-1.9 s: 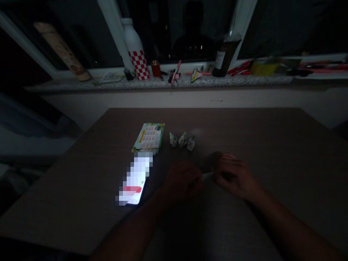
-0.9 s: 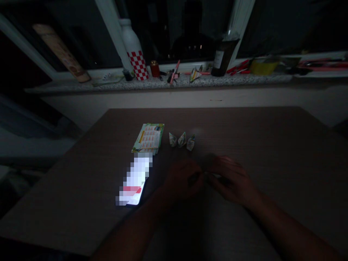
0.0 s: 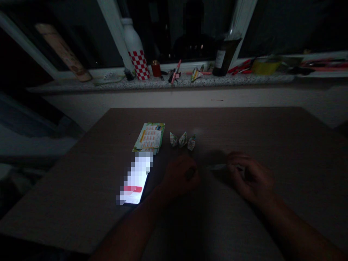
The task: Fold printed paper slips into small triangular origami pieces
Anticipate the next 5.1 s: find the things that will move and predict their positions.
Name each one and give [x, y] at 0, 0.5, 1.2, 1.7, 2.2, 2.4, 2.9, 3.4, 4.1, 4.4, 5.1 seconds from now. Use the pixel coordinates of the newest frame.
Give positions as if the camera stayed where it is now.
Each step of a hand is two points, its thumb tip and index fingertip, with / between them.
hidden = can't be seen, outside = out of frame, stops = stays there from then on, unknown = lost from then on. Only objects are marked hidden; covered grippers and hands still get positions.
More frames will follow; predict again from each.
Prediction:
partly folded printed paper slip: [220, 167] [207, 176] [217, 167] [205, 176] [205, 179] [205, 178] [204, 177] [203, 178] [202, 177] [204, 179] [209, 182]
left hand: [197, 172]/[197, 172] [206, 179]/[205, 177] [190, 167]/[193, 166] [201, 181]/[203, 168] [202, 189]/[203, 176] [203, 189]/[205, 178] [201, 190]/[201, 180] [200, 188]/[202, 182] [198, 181]/[196, 175] [202, 185]/[200, 177] [202, 181]/[211, 178]
right hand: [229, 168]/[227, 166] [210, 180]/[207, 179] [224, 165]/[223, 164] [208, 165]/[204, 164] [210, 187]/[202, 176] [212, 188]/[205, 177] [212, 185]/[204, 178] [210, 187]/[205, 180] [210, 185]/[204, 179] [208, 178]/[201, 168] [213, 170]/[210, 170]

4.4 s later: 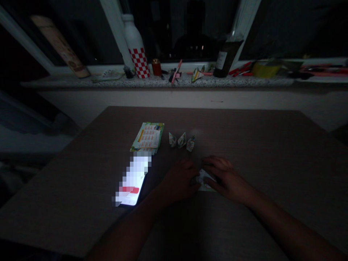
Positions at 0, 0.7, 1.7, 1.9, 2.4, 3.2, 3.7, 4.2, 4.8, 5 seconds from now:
partly folded printed paper slip: [203, 181] [208, 184] [208, 181] [205, 173] [206, 169] [206, 170] [207, 171] [208, 169] [206, 176] [207, 175]
left hand: [200, 186]/[199, 179] [201, 183]/[210, 180] [201, 184]/[207, 182] [201, 184]/[206, 181] [204, 181]/[205, 176] [203, 184]/[204, 181] [205, 182]/[206, 178] [202, 171]/[204, 166] [200, 174]/[203, 172] [203, 180]/[205, 174]
right hand: [207, 180]/[200, 170] [212, 172]/[209, 171] [214, 188]/[210, 175] [212, 192]/[212, 180] [211, 176]/[210, 172] [220, 160]/[220, 163] [214, 179]/[210, 171] [218, 170]/[214, 170] [214, 177]/[210, 175] [214, 182]/[209, 177]

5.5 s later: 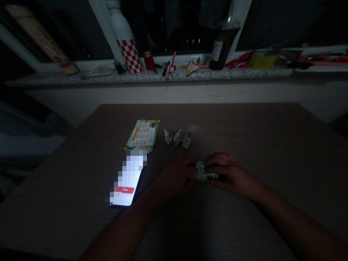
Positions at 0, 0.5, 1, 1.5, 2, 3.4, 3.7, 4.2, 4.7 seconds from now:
left hand: [200, 181]/[201, 173] [202, 177]/[201, 173] [200, 171]/[199, 172] [201, 172]/[200, 172] [199, 171]/[195, 169] [198, 170]/[195, 170] [200, 172]/[195, 171] [195, 170]/[194, 171] [195, 170]/[194, 171]
right hand: [209, 183]/[204, 175] [208, 174]/[204, 173] [206, 172]/[202, 168] [204, 173]/[203, 169] [204, 173]/[202, 167] [214, 172]/[207, 167] [209, 171]/[206, 168] [207, 172]/[203, 167] [202, 172]/[200, 166]

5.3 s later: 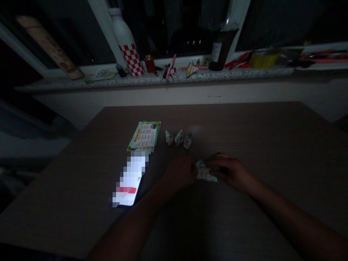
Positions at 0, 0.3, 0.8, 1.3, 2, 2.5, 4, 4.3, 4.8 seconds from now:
left hand: [198, 170]/[195, 170] [206, 172]/[194, 170] [186, 171]/[181, 171] [187, 171]/[186, 169] [189, 173]/[189, 170] [192, 170]/[193, 169] [191, 171]/[193, 172] stops
right hand: [211, 172]/[205, 167] [210, 173]/[205, 167] [211, 172]/[206, 167] [204, 171]/[198, 158] [207, 173]/[200, 160] [213, 167]/[210, 164] [204, 182]/[197, 179] [204, 182]/[197, 179] [204, 182]/[193, 178]

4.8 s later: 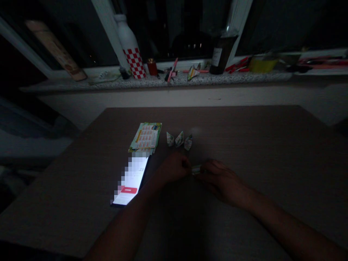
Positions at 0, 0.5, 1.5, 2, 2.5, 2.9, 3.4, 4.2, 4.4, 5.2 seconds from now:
partly folded printed paper slip: [197, 170] [197, 170] [198, 171] [198, 171] [207, 171] [208, 170] [207, 170] [201, 161] [197, 161] [202, 165]
left hand: [189, 172]/[192, 172] [192, 174]/[192, 173] [196, 176]/[194, 175] [189, 173]/[191, 173] [207, 181]/[207, 175] [209, 183]/[207, 175] [203, 183]/[205, 175] [204, 165]/[204, 167] [209, 167]/[206, 172] [212, 169]/[208, 176]
right hand: [204, 183]/[193, 178] [204, 181]/[198, 182] [204, 181]/[199, 182] [206, 184]/[199, 182] [221, 168]/[212, 159] [222, 169]/[211, 161] [214, 172]/[209, 170] [218, 169]/[214, 168] [214, 171]/[212, 169] [214, 169]/[229, 168]

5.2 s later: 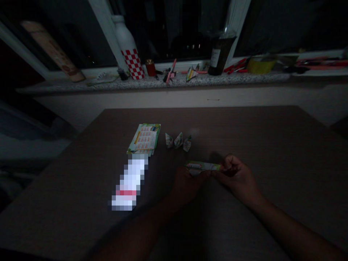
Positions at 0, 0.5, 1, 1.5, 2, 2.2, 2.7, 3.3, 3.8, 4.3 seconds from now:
partly folded printed paper slip: [201, 167] [201, 166] [200, 168] [202, 169] [201, 166] [203, 164] [203, 177] [203, 177] [201, 173] [201, 173]
left hand: [211, 172]/[207, 178] [209, 171]/[207, 178] [209, 171]/[208, 179] [210, 173]/[207, 182] [209, 172]/[206, 177] [205, 170]/[202, 165] [201, 177]/[202, 165] [197, 189]/[196, 179] [197, 183]/[196, 183] [198, 180]/[196, 177]
right hand: [213, 171]/[228, 170] [211, 173]/[225, 170] [213, 174]/[228, 173] [211, 177]/[226, 173] [215, 174]/[216, 163] [214, 178]/[213, 156] [215, 173]/[209, 171] [214, 185]/[207, 178] [213, 183]/[204, 181] [211, 177]/[203, 174]

